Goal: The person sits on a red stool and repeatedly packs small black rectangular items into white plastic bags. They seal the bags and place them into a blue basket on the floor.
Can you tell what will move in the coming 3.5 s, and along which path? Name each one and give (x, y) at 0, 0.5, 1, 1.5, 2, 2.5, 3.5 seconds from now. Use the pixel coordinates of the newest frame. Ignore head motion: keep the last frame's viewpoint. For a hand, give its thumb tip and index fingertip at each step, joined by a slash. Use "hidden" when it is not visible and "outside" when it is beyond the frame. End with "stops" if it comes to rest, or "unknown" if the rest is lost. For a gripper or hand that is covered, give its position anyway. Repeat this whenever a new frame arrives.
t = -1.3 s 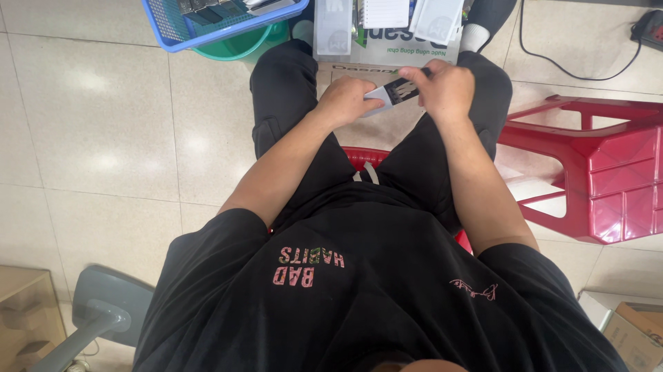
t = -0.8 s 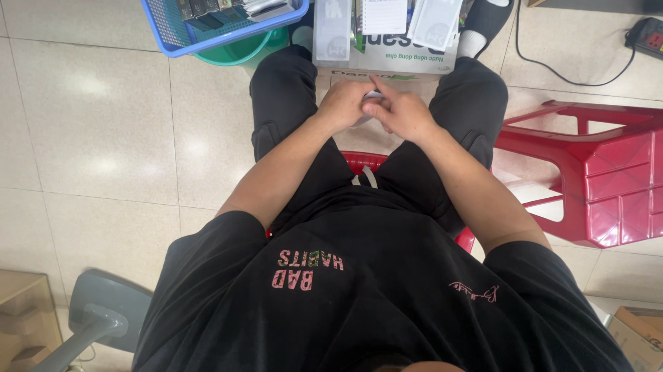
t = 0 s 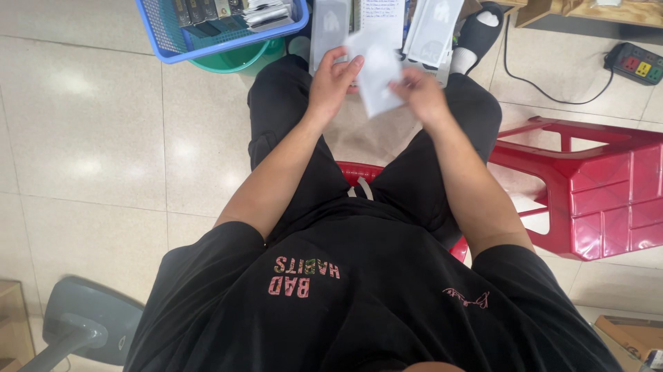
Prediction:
white plastic sleeve: (376, 70) (433, 16) (435, 22) (435, 22) (435, 22) (435, 22) hidden
white plastic sleeve: (330, 30) (330, 30) (330, 30) (354, 42) (362, 96) (367, 146) (368, 151)
left hand: (363, 62)/(355, 56) (381, 134)/(370, 125) (371, 135)/(360, 134) (343, 40)/(333, 29) (382, 91)/(385, 81) (390, 151)/(397, 137) (385, 171)/(384, 152)
right hand: (387, 85)/(389, 82) (417, 28)/(436, 38) (333, 66)/(342, 73) (382, 88)/(380, 93) (369, 124)/(375, 115) (392, 130)/(397, 125) (408, 145)/(412, 138)

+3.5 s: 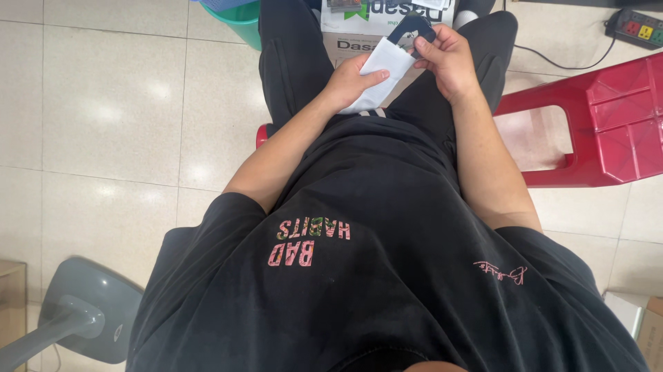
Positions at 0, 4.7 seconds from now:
black screen protector: (410, 36) (420, 46)
left hand: (394, 75)/(392, 66) (363, 36)/(406, 43)
right hand: (415, 40)/(418, 36) (457, 20)/outside

